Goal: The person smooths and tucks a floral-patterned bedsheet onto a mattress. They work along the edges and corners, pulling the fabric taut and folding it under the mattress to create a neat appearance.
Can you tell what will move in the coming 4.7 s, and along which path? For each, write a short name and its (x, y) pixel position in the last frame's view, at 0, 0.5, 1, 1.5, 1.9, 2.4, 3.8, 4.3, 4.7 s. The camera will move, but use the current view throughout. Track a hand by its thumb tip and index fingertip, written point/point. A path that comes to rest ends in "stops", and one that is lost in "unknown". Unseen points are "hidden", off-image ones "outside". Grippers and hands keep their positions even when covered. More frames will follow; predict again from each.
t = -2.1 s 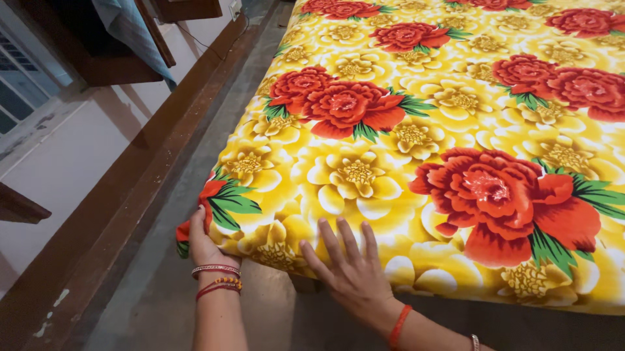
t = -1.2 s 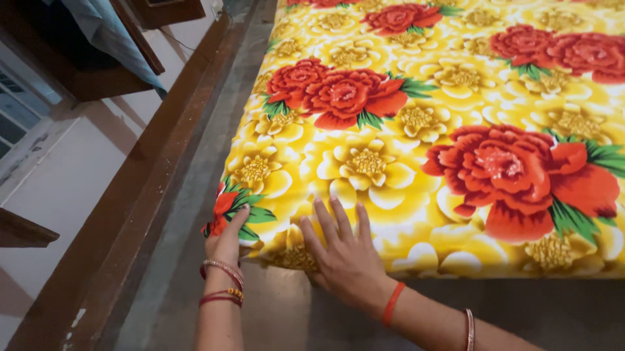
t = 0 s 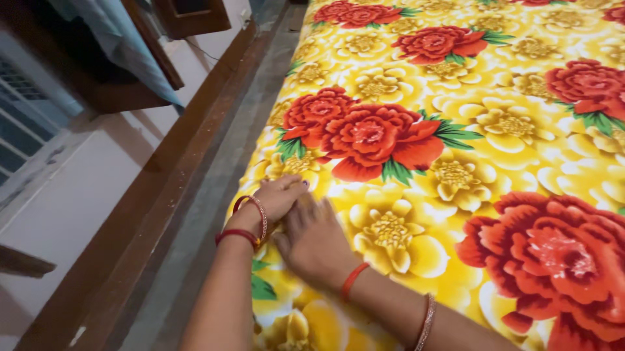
yellow bedsheet with red flowers: (449, 156) (469, 160) (506, 159) (506, 146) (470, 137) (454, 129) (454, 124) (471, 113) (477, 112)
left hand: (305, 186)/(300, 180) (287, 178)/(284, 181) (346, 184)/(330, 162) (344, 194)/(327, 172) (315, 155)/(310, 158) (307, 161)/(304, 151) (338, 165)/(337, 148) (345, 124)/(351, 126) (361, 136)/(364, 123)
right hand: (279, 238)/(291, 206) (298, 227)/(292, 218) (368, 188)/(384, 161) (385, 157)/(403, 138) (330, 161)/(347, 139) (302, 183)/(309, 156) (337, 168)/(349, 159) (344, 145)/(357, 125) (359, 144)/(368, 122)

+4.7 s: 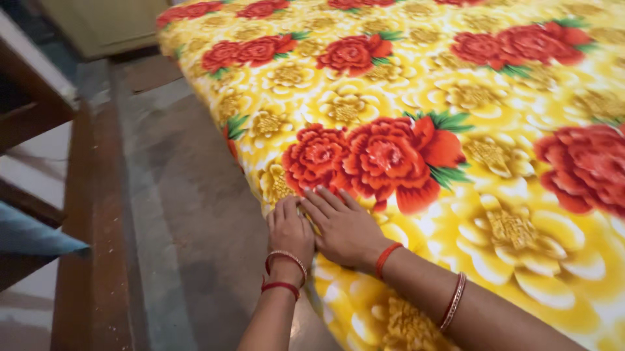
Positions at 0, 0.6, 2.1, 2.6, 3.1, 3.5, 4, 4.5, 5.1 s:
yellow bedsheet with red flowers: (420, 141) (432, 139) (412, 221) (419, 208) (418, 184) (422, 187) (423, 220) (425, 215) (419, 236)
left hand: (303, 216)/(297, 199) (340, 208)/(310, 185) (372, 331)/(399, 343) (373, 343)/(386, 332) (391, 340)/(402, 327) (402, 325)/(410, 319) (409, 344)/outside outside outside
right hand: (313, 232)/(305, 198) (343, 239)/(344, 199) outside outside outside outside outside outside outside

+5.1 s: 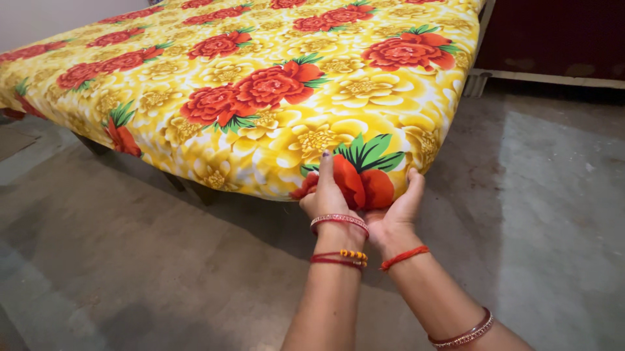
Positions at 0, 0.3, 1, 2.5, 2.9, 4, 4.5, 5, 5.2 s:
yellow bedsheet with red flowers: (273, 93) (271, 91) (259, 93) (277, 64) (282, 44) (287, 60) (278, 62) (257, 54) (243, 42)
left hand: (323, 155)/(323, 171) (325, 159)/(321, 171) (253, 202)/(269, 199) (279, 112)/(288, 123) (283, 99)/(289, 109) (201, 162)/(212, 174) (235, 194)/(239, 198) (205, 166)/(215, 168) (189, 114)/(197, 126)
right hand: (413, 167)/(385, 155) (411, 173)/(394, 172) (387, 191)/(388, 183) (308, 136)/(300, 143) (307, 113)/(298, 122) (259, 191)/(259, 195) (214, 184)/(216, 182) (203, 128)/(194, 99) (205, 126)/(193, 98)

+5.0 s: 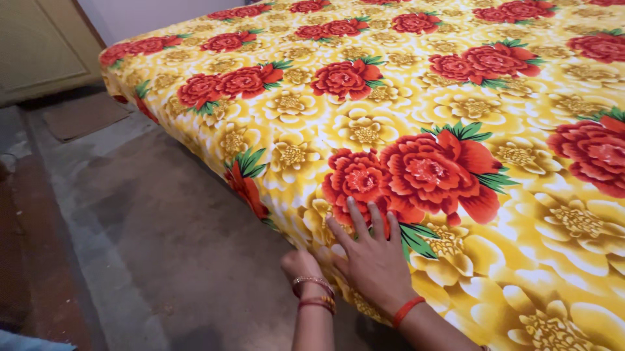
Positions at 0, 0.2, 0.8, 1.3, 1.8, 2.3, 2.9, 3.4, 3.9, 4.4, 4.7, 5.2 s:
yellow bedsheet with red flowers: (410, 141) (402, 132) (384, 121) (401, 110) (410, 108) (397, 110) (407, 110) (399, 102) (372, 106) (361, 118) (360, 112) (378, 107)
left hand: (301, 249)/(310, 249) (302, 196)/(306, 205) (299, 194)/(305, 194) (309, 197)/(316, 196) (312, 187)/(318, 186) (330, 210)/(329, 212) (365, 192)/(367, 197) (361, 168)/(369, 178) (336, 167)/(349, 176) (319, 188)/(333, 191) (325, 177)/(337, 179) (305, 152)/(317, 160)
right hand: (333, 257)/(330, 215) (335, 252)/(328, 211) (326, 249)/(313, 205) (344, 232)/(326, 207) (338, 223)/(333, 205) (355, 224)/(359, 224) (402, 229)/(404, 229) (402, 211)/(400, 211) (390, 213)/(386, 215) (370, 226)/(364, 228) (356, 203)/(345, 201) (350, 171)/(350, 181)

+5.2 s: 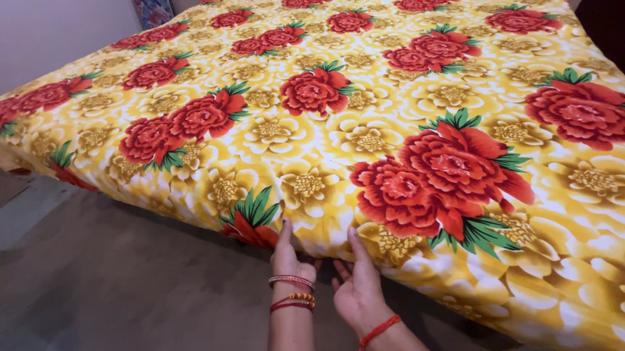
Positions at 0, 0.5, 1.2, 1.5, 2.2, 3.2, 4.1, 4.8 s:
yellow bedsheet with red flowers: (361, 146) (354, 147) (308, 194) (293, 193) (304, 193) (282, 152) (247, 163) (244, 172)
left hand: (287, 219)/(300, 221) (297, 224)/(305, 227) (190, 280)/(196, 274) (166, 295)/(179, 285) (177, 259)/(186, 263) (190, 258)/(193, 268) (163, 226)/(180, 223) (139, 258)/(163, 239)
right hand: (354, 235)/(350, 239) (333, 240)/(328, 240) (226, 303)/(227, 299) (209, 312)/(208, 313) (201, 296)/(203, 294) (234, 274)/(226, 285) (215, 277)/(220, 268) (187, 307)/(191, 287)

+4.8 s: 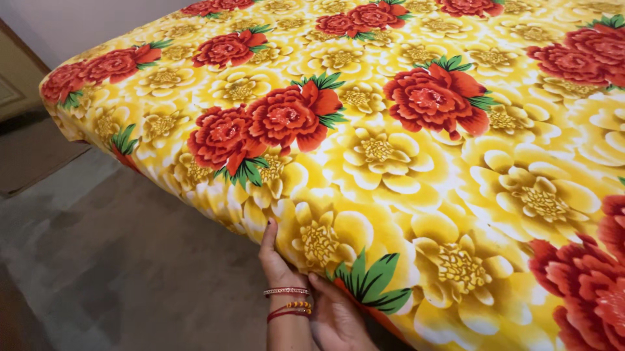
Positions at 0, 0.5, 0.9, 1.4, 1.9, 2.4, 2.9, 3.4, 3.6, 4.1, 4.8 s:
yellow bedsheet with red flowers: (381, 146) (372, 143) (355, 143) (331, 147) (320, 138) (302, 123) (297, 122) (295, 120) (295, 117) (294, 111) (288, 109)
left hand: (271, 220)/(284, 206) (267, 209)/(279, 198) (263, 214)/(269, 214) (228, 213)/(218, 213) (215, 222)/(213, 223) (218, 193)/(216, 190) (211, 203)/(216, 196) (207, 209)/(208, 195) (202, 209)/(205, 204) (189, 210)/(196, 193) (184, 222)/(187, 215)
right hand: (316, 279)/(308, 259) (306, 261)/(296, 253) (277, 260)/(270, 264) (223, 234)/(220, 208) (215, 228)/(217, 216) (215, 198)/(218, 195) (215, 202)/(219, 201) (212, 216)/(210, 201) (211, 219)/(206, 203) (211, 224)/(209, 218) (191, 223)/(188, 213)

